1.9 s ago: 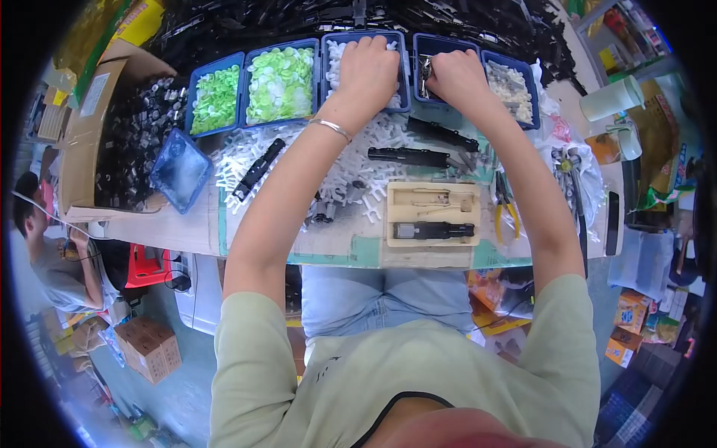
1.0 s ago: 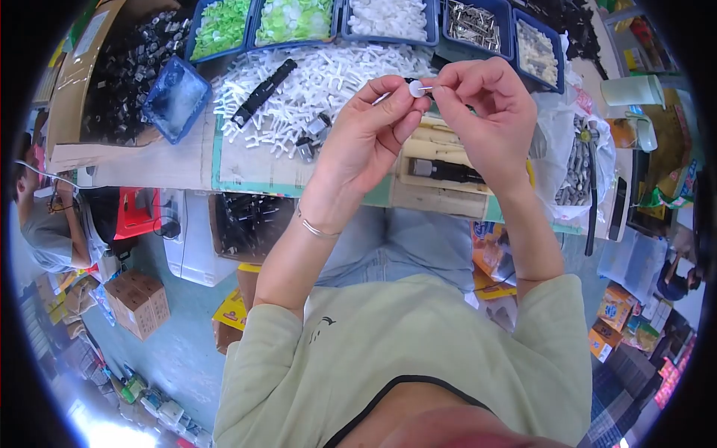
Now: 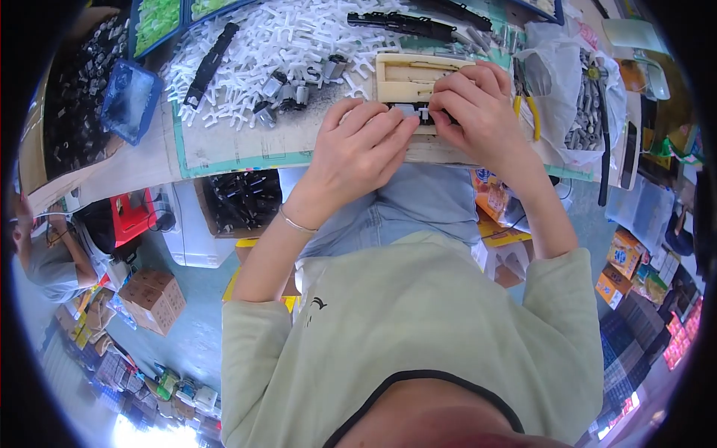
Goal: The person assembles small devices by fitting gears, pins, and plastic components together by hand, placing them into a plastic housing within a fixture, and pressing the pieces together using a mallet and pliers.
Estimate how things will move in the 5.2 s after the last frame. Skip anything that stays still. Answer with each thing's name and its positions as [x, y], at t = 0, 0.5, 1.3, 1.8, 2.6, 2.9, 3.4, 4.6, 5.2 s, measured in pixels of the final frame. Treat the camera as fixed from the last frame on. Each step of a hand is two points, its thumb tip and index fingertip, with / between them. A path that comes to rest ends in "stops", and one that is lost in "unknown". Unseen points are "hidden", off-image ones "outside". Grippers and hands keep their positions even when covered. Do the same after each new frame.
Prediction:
light green gear: hidden hidden hidden hidden [392, 26] [401, 42] [419, 96] [433, 120] [433, 114]
metal pin: hidden hidden hidden hidden [404, 18] [416, 40] [427, 99] [438, 119] hidden
left hand: [400, 140]/[414, 123] [418, 140]/[421, 128] outside outside [369, 11]/[378, 18] [383, 33]/[387, 36] [410, 102]/[391, 59] [424, 157]/[430, 123] [417, 141]/[427, 123]
right hand: [439, 112]/[442, 107] outside outside outside [419, 34]/[423, 19] [425, 57]/[428, 47] [446, 102]/[437, 85] [450, 127]/[446, 118] [491, 63]/[482, 44]

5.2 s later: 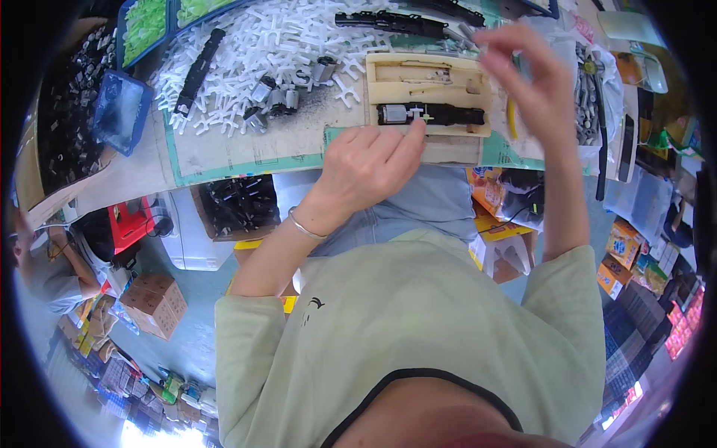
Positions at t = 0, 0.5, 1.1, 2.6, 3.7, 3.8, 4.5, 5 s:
small green gear: hidden hidden [143, 21] [417, 119] [435, 114] stops
metal pin: hidden hidden hidden [426, 121] [443, 116] [443, 115] [442, 117] hidden
left hand: [410, 142]/[420, 124] [211, 79]/[203, 56] [143, 9]/[141, 14] [416, 141]/[389, 96] [421, 149]/[436, 126] [418, 145]/[432, 122] [426, 154]/[437, 129] [357, 107]/[350, 96]
right hand: [484, 61]/[475, 42] outside outside [436, 129]/[442, 118] [460, 116]/[453, 105] [457, 116]/[450, 105] [453, 122]/[445, 110] [490, 90]/[491, 82]

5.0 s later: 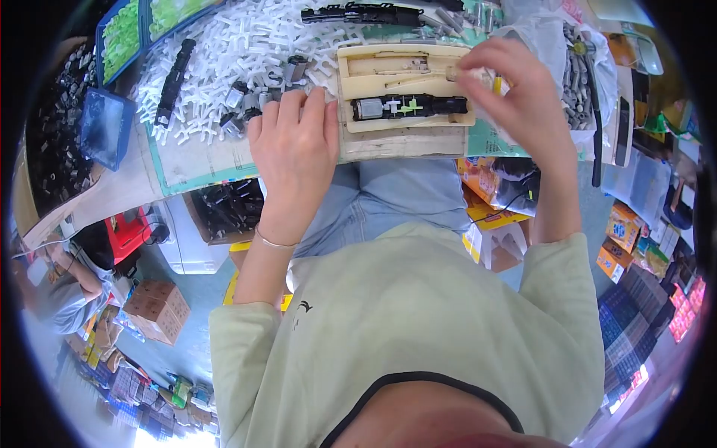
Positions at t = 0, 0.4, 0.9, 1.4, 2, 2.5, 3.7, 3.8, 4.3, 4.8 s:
grey and white plastic shaft: hidden hidden hidden hidden [462, 2] outside [419, 113] [445, 106] [437, 104] [438, 104]
left hand: [331, 104]/[322, 93] [336, 97]/[323, 101] [322, 109]/[325, 85] [295, 111]/[293, 95] [91, 130]/[92, 124] [98, 136]/[98, 129] [379, 140]/[374, 109] [389, 143]/[394, 115] [401, 132]/[408, 110] [353, 118]/[349, 83]
right hand: [469, 76]/[469, 68] [436, 133]/[432, 125] [448, 126]/[439, 113] [463, 27]/[461, 20] [470, 12]/[468, 4] [455, 17]/outside [451, 144]/[454, 118] [466, 132]/[473, 110] [454, 126]/[455, 105] [477, 108]/[483, 89]

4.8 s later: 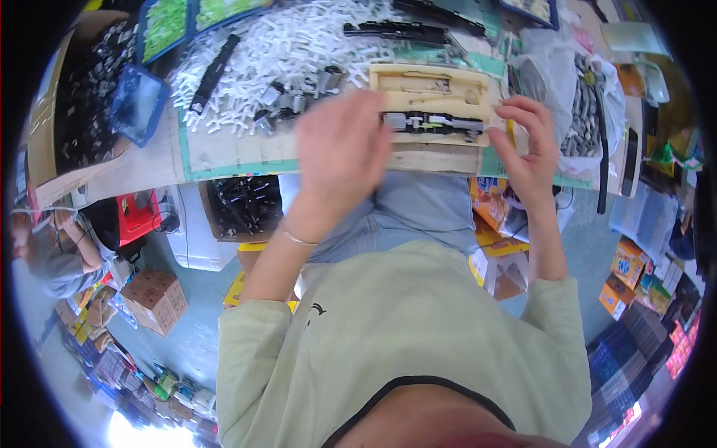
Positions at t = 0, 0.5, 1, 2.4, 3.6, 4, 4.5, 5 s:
black housing cover: [214, 74] [215, 72] [370, 147] [442, 122] [442, 125] [421, 119] [427, 120] [432, 121]
small mallet with black handle: [603, 140] [603, 140] [603, 140] [621, 103] [524, 106] [447, 120] [409, 139] [569, 74]
left hand: [381, 127]/[381, 95] [214, 85]/[199, 74] [373, 164]/[379, 134] [424, 139]/[430, 120] [425, 141]/[434, 119] [426, 189]/[428, 181] [419, 190]/[424, 180] [417, 185]/[423, 178]
right hand: [492, 130]/[498, 112] [340, 224]/[314, 194] [403, 158]/[387, 117] [611, 83]/[618, 76] [506, 109]/[502, 109] [434, 132]/[438, 122] [395, 150]/[397, 131] [553, 72]/[564, 56]

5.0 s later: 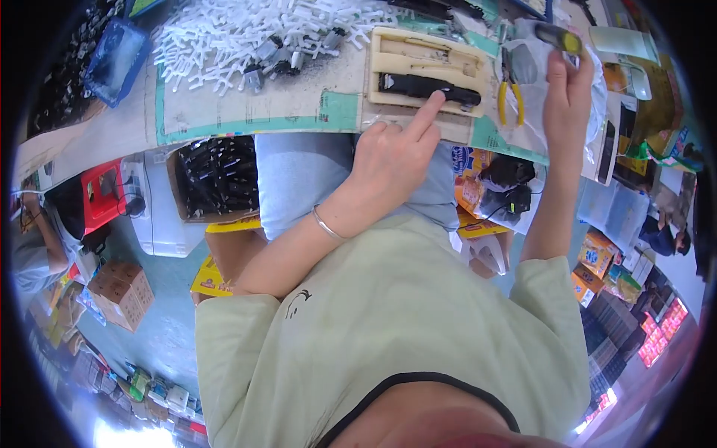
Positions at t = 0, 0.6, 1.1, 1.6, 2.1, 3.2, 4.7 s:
black housing half with motor: [429, 94] [446, 81] [410, 89] [360, 83] [362, 78] hidden hidden
black housing cover: [429, 87] [460, 73] [430, 80] [364, 73] [362, 69] hidden hidden
black housing half: [420, 6] [420, 6] [420, 6] [420, 6] [420, 6] outside [411, 84]
small mallet with black handle: [563, 58] [583, 112] stops
yellow-handled pliers: [509, 87] [520, 83] [530, 67] [452, 83] [416, 98] hidden [515, 92]
grey and white plastic shaft: hidden hidden [450, 49] [399, 50] hidden hidden hidden
left hand: [412, 148]/[420, 141] [452, 99]/[447, 64] [442, 58]/[452, 48] [398, 67]/[396, 45] [369, 82]/[374, 49] [334, 40]/[330, 26] [404, 88]/[395, 78]
right hand: [553, 53]/[560, 43] [504, 108]/[516, 104] [525, 102]/[510, 87] [455, 155]/[463, 149] [412, 153]/[429, 145] [423, 9]/outside [428, 102]/[434, 96]

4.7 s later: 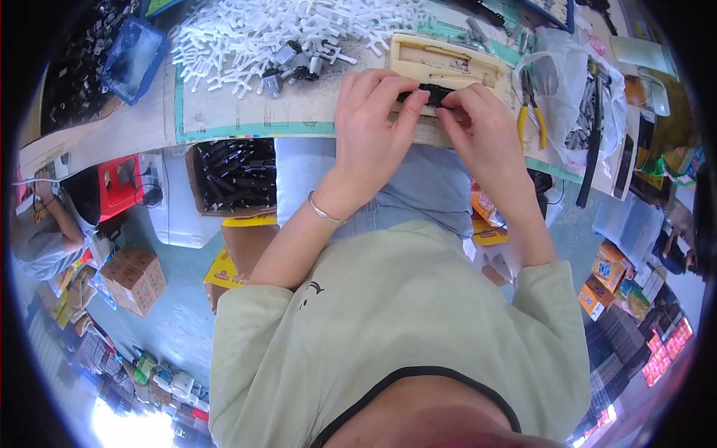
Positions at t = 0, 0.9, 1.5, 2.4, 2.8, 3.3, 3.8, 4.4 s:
black housing half: [429, 95] [449, 96] stops
metal pin: hidden hidden outside [439, 103] [441, 97] hidden hidden hidden
left hand: [422, 99]/[413, 89] outside outside [412, 110]/[416, 114] [419, 123]/[425, 102] [426, 114]/[426, 106] outside outside
right hand: [445, 113]/[452, 108] outside outside [444, 107]/[441, 97] [452, 101]/[459, 94] [479, 28]/[490, 26] outside outside

